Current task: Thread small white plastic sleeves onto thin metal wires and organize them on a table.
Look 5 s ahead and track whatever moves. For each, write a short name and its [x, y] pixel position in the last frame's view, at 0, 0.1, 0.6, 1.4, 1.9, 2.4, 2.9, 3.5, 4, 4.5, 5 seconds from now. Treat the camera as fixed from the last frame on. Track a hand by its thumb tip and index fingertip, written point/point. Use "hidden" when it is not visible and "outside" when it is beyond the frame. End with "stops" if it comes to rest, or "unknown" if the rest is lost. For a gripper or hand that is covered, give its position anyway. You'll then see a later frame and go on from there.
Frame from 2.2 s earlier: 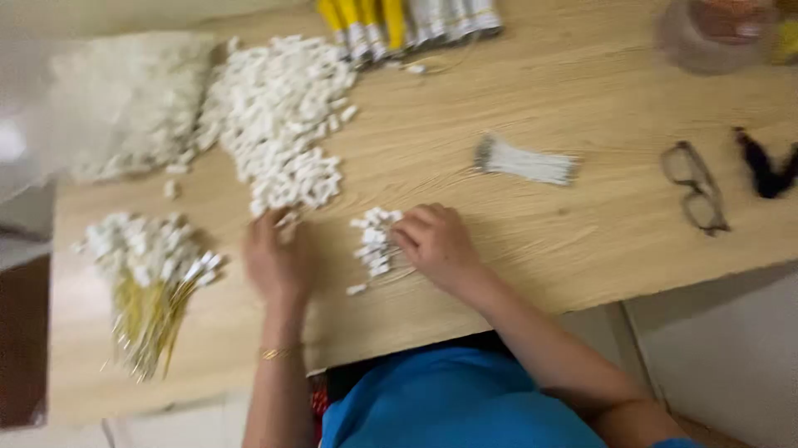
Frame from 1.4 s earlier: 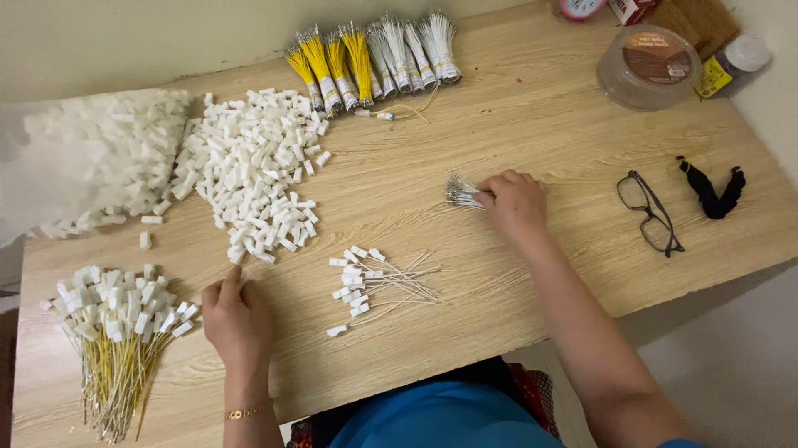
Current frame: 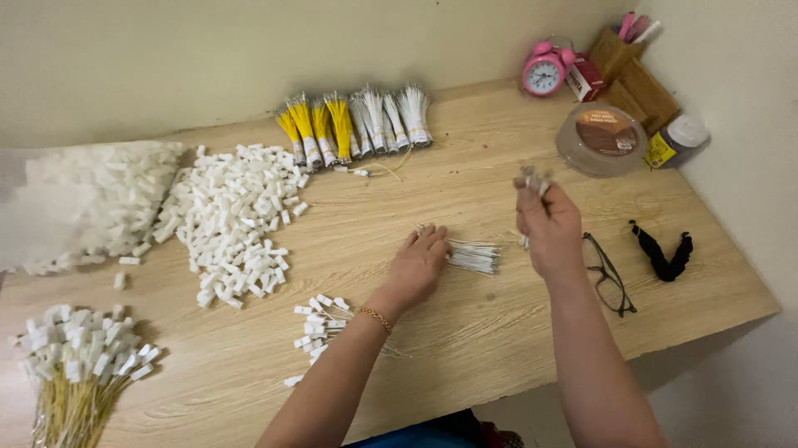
small bunch of white wires: [534, 194] [507, 210] [363, 308] [361, 309] [364, 306] [351, 322] [352, 325] [352, 324] [391, 283] [425, 274] [437, 292]
bundle of yellow wires with white sleeves: [82, 373] [82, 373] [82, 373] [82, 373] [82, 373] [82, 373] [82, 373] [82, 373] [82, 373] [82, 373] [65, 374]
white plastic sleeve: hidden hidden hidden hidden [318, 311] [322, 316] [332, 321] [331, 318] [320, 317] hidden hidden
left hand: [444, 259]/[446, 254] [437, 257]/[439, 251] [330, 310]/[336, 298] [327, 317]/[332, 317] [311, 317]/[327, 300] [305, 311]/[331, 309] [321, 313]/[335, 318] [320, 310]/[325, 323] [319, 314]/[317, 317] [148, 364]/[48, 354] [55, 427]/[41, 421]
right hand: [525, 187]/[516, 188] [495, 207]/[487, 210] [353, 315]/[360, 319] [353, 318]/[356, 315] [348, 317]/[350, 311] [339, 330]/[339, 321] [344, 329]/[341, 321] [343, 327]/[344, 328] [376, 276]/[367, 290] [414, 275]/[413, 284] [425, 295]/[427, 308]

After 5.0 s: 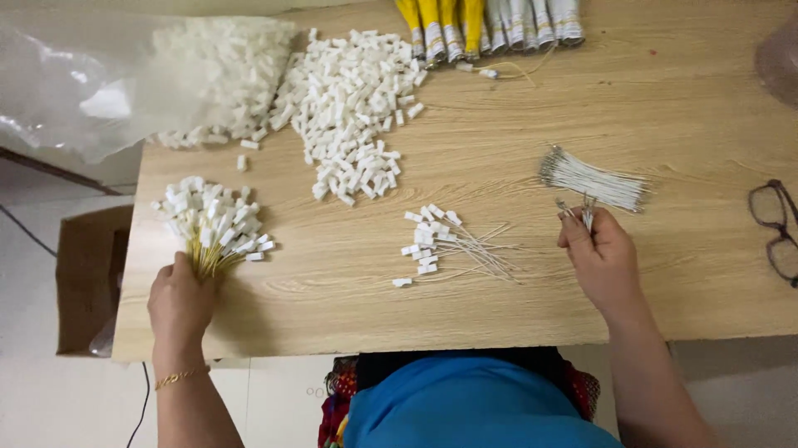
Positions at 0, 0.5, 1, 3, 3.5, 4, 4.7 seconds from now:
small bunch of white wires: [583, 218] [585, 229] [585, 222] [502, 195] [498, 198] [528, 195] [514, 228]
bundle of yellow wires with white sleeves: [207, 241] [199, 240] [139, 247] hidden hidden hidden hidden
left hand: [204, 283]/[192, 276] [198, 269]/[172, 248] [172, 274]/[170, 260] unknown
right hand: [567, 219]/[566, 233] [572, 230]/[565, 232] [571, 226]/[566, 232] [491, 197]/[486, 202] [488, 198]/[484, 205] [512, 196]/[507, 201] [496, 221]/[494, 237]

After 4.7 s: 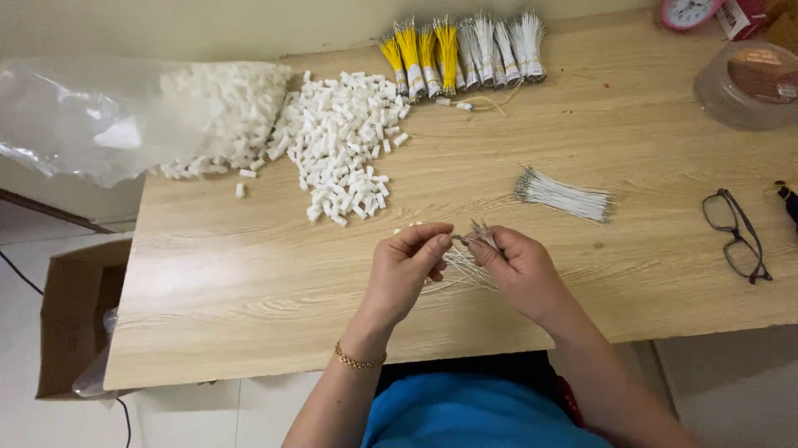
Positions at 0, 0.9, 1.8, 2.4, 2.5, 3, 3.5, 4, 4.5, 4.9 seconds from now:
small bunch of white wires: [487, 241] [456, 258] [473, 235] [460, 228] [452, 231] [450, 237] [449, 238] [447, 245] [450, 244] [459, 240]
white plastic sleeve: hidden hidden hidden [406, 229] [411, 237] [416, 244] [421, 245] [422, 248] [424, 244] [415, 242]
left hand: [446, 240]/[446, 230] [403, 254]/[400, 247] [396, 227]/[386, 211] [403, 236]/[410, 217] [412, 244]/[415, 225] [409, 244]/[412, 231] [414, 245]/[412, 233] [413, 247]/[413, 240] [414, 244]/[415, 238] [406, 241]/[407, 235]
right hand: [471, 236]/[471, 251] [441, 264]/[449, 266] [457, 239]/[460, 242] [446, 233]/[445, 231] [440, 236]/[439, 234] [442, 245]/[447, 241] [442, 244]/[443, 240] [442, 250]/[441, 243] [444, 250]/[440, 241] [451, 247]/[450, 240]

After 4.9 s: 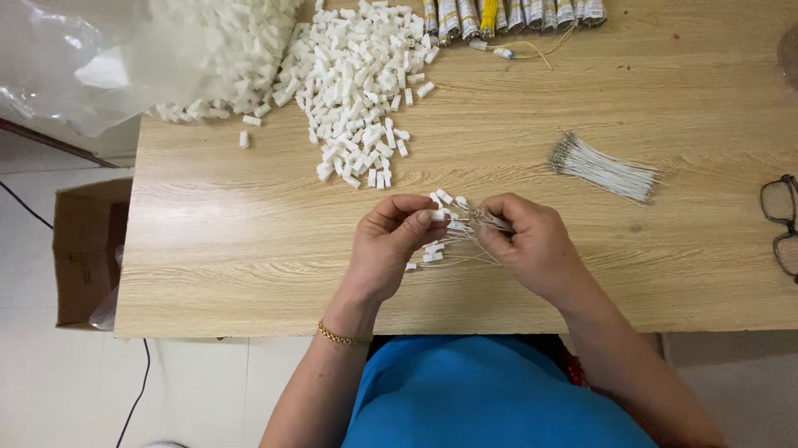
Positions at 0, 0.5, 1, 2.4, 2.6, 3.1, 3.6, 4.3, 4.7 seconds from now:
small bunch of white wires: [489, 219] [493, 224] [485, 227] [549, 172] [516, 182] [490, 186] [498, 188] [497, 197] [494, 210]
white plastic sleeve: hidden hidden hidden hidden hidden [442, 189] [457, 197] [458, 203] [441, 200]
left hand: [427, 214]/[429, 207] [432, 216]/[434, 207] [431, 220]/[432, 209] [414, 157]/[406, 150] [404, 150]/[403, 149] [441, 193]/[446, 180] [453, 197]/[458, 198] [452, 197]/[457, 196] [426, 185]/[439, 189]
right hand: [478, 226]/[478, 218] [480, 228]/[482, 218] [475, 234]/[477, 223] [538, 170]/[530, 187] [505, 180]/[504, 192] [474, 189]/[474, 194] [477, 193]/[478, 196] [473, 202]/[478, 202] [471, 217]/[482, 216]

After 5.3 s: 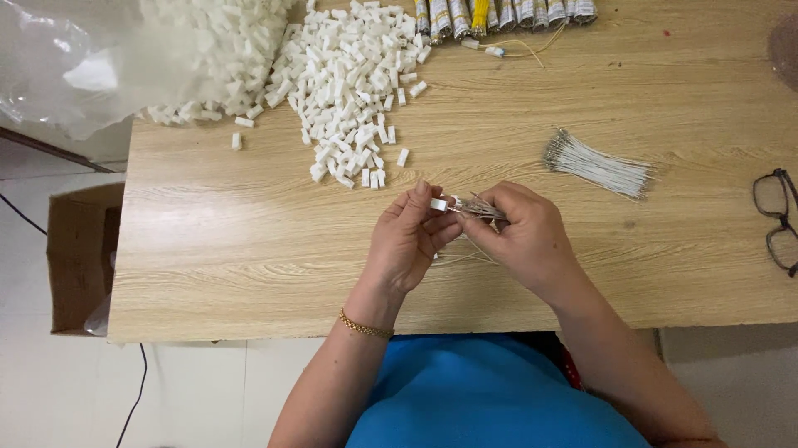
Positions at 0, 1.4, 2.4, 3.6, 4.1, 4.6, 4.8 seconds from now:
small bunch of white wires: [484, 210] [469, 205] [486, 193] [479, 213] [473, 215] [500, 195] [557, 167]
left hand: [421, 185]/[438, 192] [417, 163]/[403, 149] [453, 196]/[456, 191] [437, 201]/[439, 197] [442, 206]/[441, 203] [449, 206]/[441, 200] [423, 194]/[411, 184]
right hand: [461, 219]/[474, 214] [467, 203]/[465, 207] [477, 196]/[474, 205] [462, 218]/[467, 217] [463, 221]/[462, 215] [493, 186]/[483, 188] [535, 167]/[524, 158]

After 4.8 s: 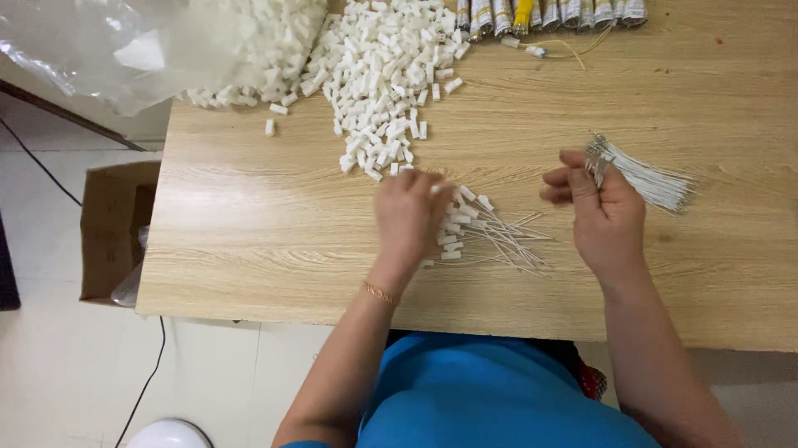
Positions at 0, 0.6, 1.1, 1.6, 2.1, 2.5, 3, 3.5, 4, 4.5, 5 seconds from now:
small bunch of white wires: [597, 171] [539, 198] [534, 207] [526, 209] [520, 210] [503, 208] [536, 199] [535, 203] [532, 205] [523, 211] [514, 213]
white plastic sleeve: hidden hidden hidden hidden hidden hidden hidden [474, 186] [481, 199] stops
left hand: [452, 189]/[440, 179] [436, 172]/[428, 161] [468, 189]/[470, 181] [470, 192]/[469, 188] [474, 197]/[472, 194] [470, 192]/[465, 186] [413, 175]/[406, 167] [474, 193]/[476, 172] [471, 192]/[475, 180] [468, 189]/[469, 185] [475, 192]/[470, 189]
right hand: [573, 169]/[562, 159] [516, 205]/[519, 203] [507, 208]/[507, 209] [504, 210]/[509, 211] [503, 209]/[504, 211] [496, 211]/[499, 218] [524, 193]/[510, 188] [513, 198]/[512, 209] [507, 202]/[509, 199] [503, 213]/[507, 213] [499, 214]/[501, 215]

